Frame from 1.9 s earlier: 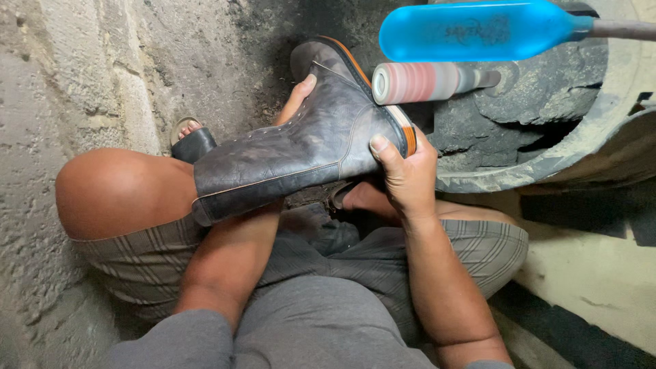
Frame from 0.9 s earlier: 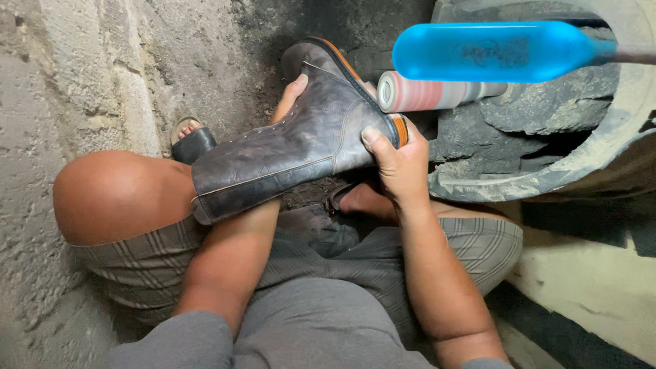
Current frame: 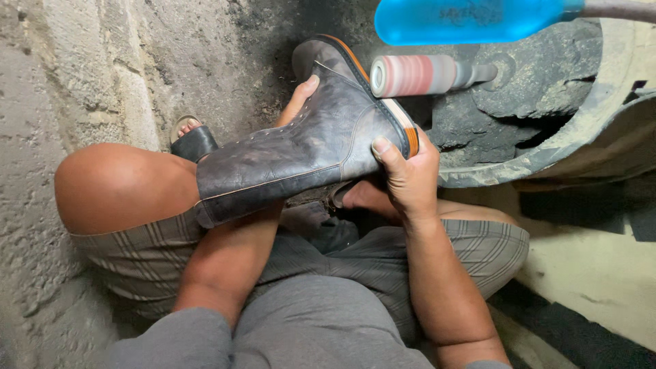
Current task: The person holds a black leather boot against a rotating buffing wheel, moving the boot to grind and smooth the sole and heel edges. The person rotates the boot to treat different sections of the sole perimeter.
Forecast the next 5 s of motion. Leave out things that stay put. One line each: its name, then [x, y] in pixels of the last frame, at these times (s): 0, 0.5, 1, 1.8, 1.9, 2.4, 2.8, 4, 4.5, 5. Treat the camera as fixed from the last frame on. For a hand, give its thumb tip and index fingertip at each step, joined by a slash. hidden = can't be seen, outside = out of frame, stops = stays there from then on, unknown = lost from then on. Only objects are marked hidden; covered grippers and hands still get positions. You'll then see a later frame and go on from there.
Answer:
black leather boot: [316, 141] [331, 162] [306, 166] [312, 145] [315, 147] [322, 165] [330, 180] [332, 180] [336, 199] [330, 171]
left hand: [275, 123]/[288, 127] [325, 81]/[333, 91] [330, 151]/[307, 86] [307, 54]/[339, 73] [306, 60]/[324, 77] [319, 73]/[353, 84] [346, 91]/[351, 101] [345, 91]/[356, 101] [346, 106]/[355, 115] [345, 76]/[358, 88]
right hand: [376, 135]/[392, 132] [387, 163]/[405, 152] [366, 152]/[377, 131] [378, 135]/[378, 124] [380, 137]/[382, 121] [389, 156]/[390, 140] [393, 174]/[406, 157] [393, 173]/[407, 153] [393, 205]/[409, 179] [385, 163]/[403, 136]

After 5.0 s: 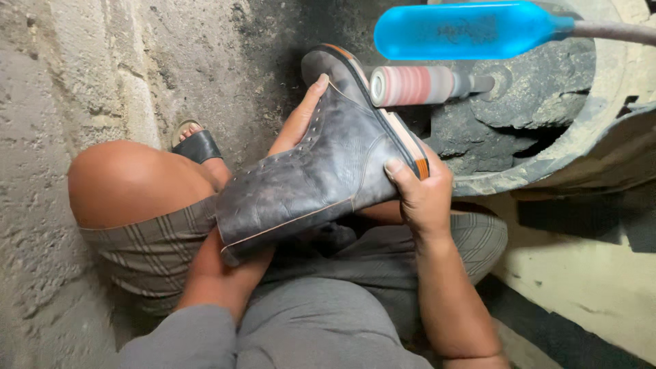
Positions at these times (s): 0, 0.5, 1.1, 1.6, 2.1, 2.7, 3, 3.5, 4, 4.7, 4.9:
black leather boot: [332, 167] [335, 184] [340, 215] [317, 196] [321, 158] [331, 180] [333, 191] [335, 209] [327, 199] [333, 198] [334, 204]
left hand: [349, 71]/[361, 85] [346, 85]/[352, 95] [351, 122]/[358, 126] [318, 90]/[334, 106] [310, 45]/[333, 72] [329, 67]/[350, 93] [346, 82]/[346, 94] [351, 100]/[345, 100] [344, 94]/[345, 93] [356, 91]/[350, 89] [357, 100]/[353, 95]
right hand: [386, 160]/[404, 134] [389, 180]/[411, 150] [391, 232]/[415, 193] [380, 189]/[388, 158] [385, 134]/[385, 111] [397, 169]/[401, 142] [395, 188]/[405, 161] [394, 219]/[407, 189] [374, 203]/[382, 166] [383, 204]/[392, 171] [379, 212]/[390, 177]

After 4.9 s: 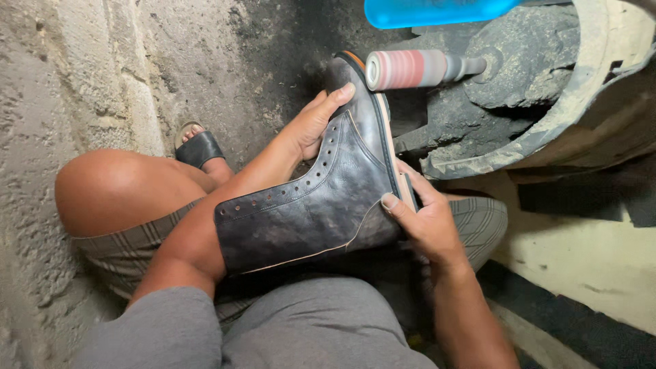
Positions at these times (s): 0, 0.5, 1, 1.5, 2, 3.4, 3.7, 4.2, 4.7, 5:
black leather boot: [336, 193] [336, 203] [336, 224] [333, 174] [337, 196] [338, 189] [335, 212] [339, 235] [428, 227] [348, 207]
left hand: [354, 90]/[350, 88] [362, 102]/[356, 94] [369, 131]/[359, 111] [342, 65]/[336, 67] [359, 93]/[355, 81] [351, 88]/[348, 80] [366, 112]/[359, 94] [381, 141]/[372, 114] [458, 288]/[507, 152] [386, 222]/[390, 142]
right hand: [380, 197]/[389, 164] [379, 215]/[393, 178] [369, 245]/[392, 192] [352, 120]/[362, 89] [369, 146]/[384, 111] [354, 144]/[369, 105] [369, 171]/[387, 131] [382, 205]/[403, 161] [402, 248]/[439, 221] [378, 190]/[395, 146]

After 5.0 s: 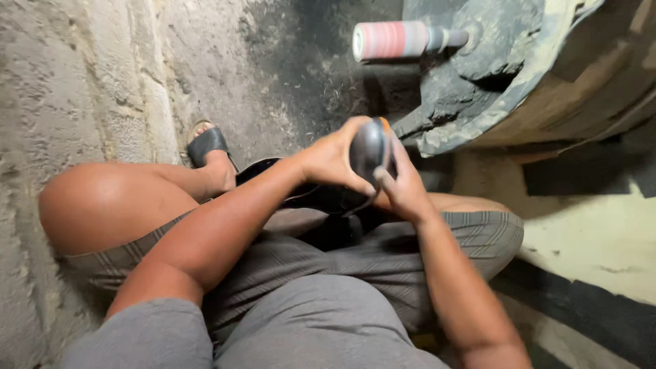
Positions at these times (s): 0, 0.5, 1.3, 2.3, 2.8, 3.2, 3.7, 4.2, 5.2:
black leather boot: [343, 184] [326, 161] [325, 146] [327, 157] [325, 148] [322, 148] [322, 156] [323, 156] [299, 110]
left hand: [378, 194]/[380, 120] [362, 134]/[351, 86] [358, 103]/[344, 79] [365, 140]/[354, 76] [357, 112]/[345, 80] [360, 120]/[348, 79] [362, 136]/[351, 73] [361, 139]/[355, 67] [291, 96]/[311, 148]
right hand: [372, 167]/[387, 126] [330, 114]/[345, 78] [332, 83]/[340, 72] [341, 111]/[351, 82] [336, 89]/[343, 76] [335, 90]/[345, 82] [338, 108]/[349, 89] [342, 121]/[356, 85] [323, 90]/[342, 86]

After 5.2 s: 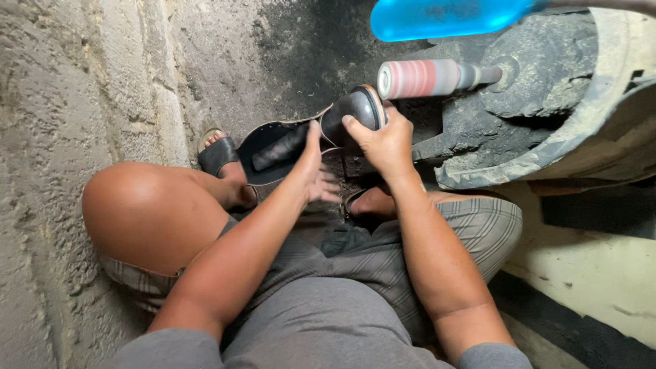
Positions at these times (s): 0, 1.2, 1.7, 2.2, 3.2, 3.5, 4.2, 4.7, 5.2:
black leather boot: [320, 133] [329, 124] [330, 119] [327, 111] [321, 108] [322, 108] [320, 99] [319, 89] [313, 94]
left hand: [314, 120]/[328, 167] [331, 91]/[341, 115] [332, 90]/[336, 109] [335, 86]/[337, 102] [322, 77]/[327, 102] [327, 75]/[327, 97] [327, 81]/[322, 90] [333, 87]/[330, 86] [316, 75]/[319, 81]
right hand: [347, 115]/[366, 110] [358, 116]/[368, 118] [358, 119]/[374, 116] [360, 127]/[379, 115] [350, 104]/[361, 100] [354, 111]/[369, 108] [359, 127]/[378, 111] [361, 139]/[390, 107] [348, 108]/[357, 101]

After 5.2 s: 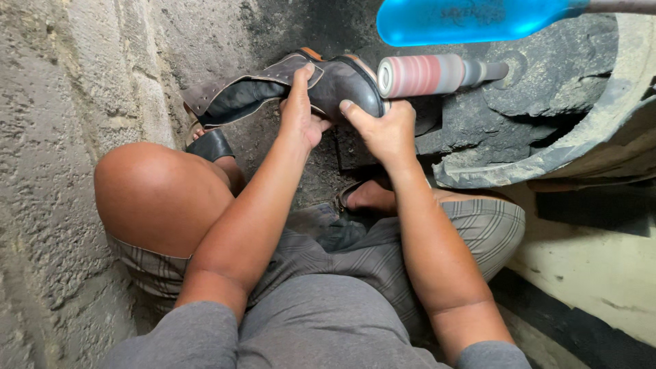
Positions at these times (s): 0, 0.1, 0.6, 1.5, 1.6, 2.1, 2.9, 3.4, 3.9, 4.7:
black leather boot: [310, 86] [309, 87] [310, 81] [315, 76] [310, 72] [305, 67] [309, 70] [313, 71] [303, 68] [295, 55]
left hand: [312, 66]/[315, 71] [314, 68]/[318, 73] [323, 70]/[320, 72] [349, 66]/[318, 70] [350, 61]/[315, 65] [323, 65]/[317, 62] [333, 74]/[321, 61] [347, 74]/[322, 59] [328, 82]/[316, 71] [324, 61]/[320, 57]
right hand: [346, 103]/[356, 95] [348, 106]/[360, 107] [358, 121]/[373, 107] [364, 148]/[399, 116] [361, 145]/[396, 111] [357, 120]/[376, 105] [366, 140]/[394, 103] [366, 153]/[402, 118] [350, 160]/[392, 116] [354, 131]/[383, 103]

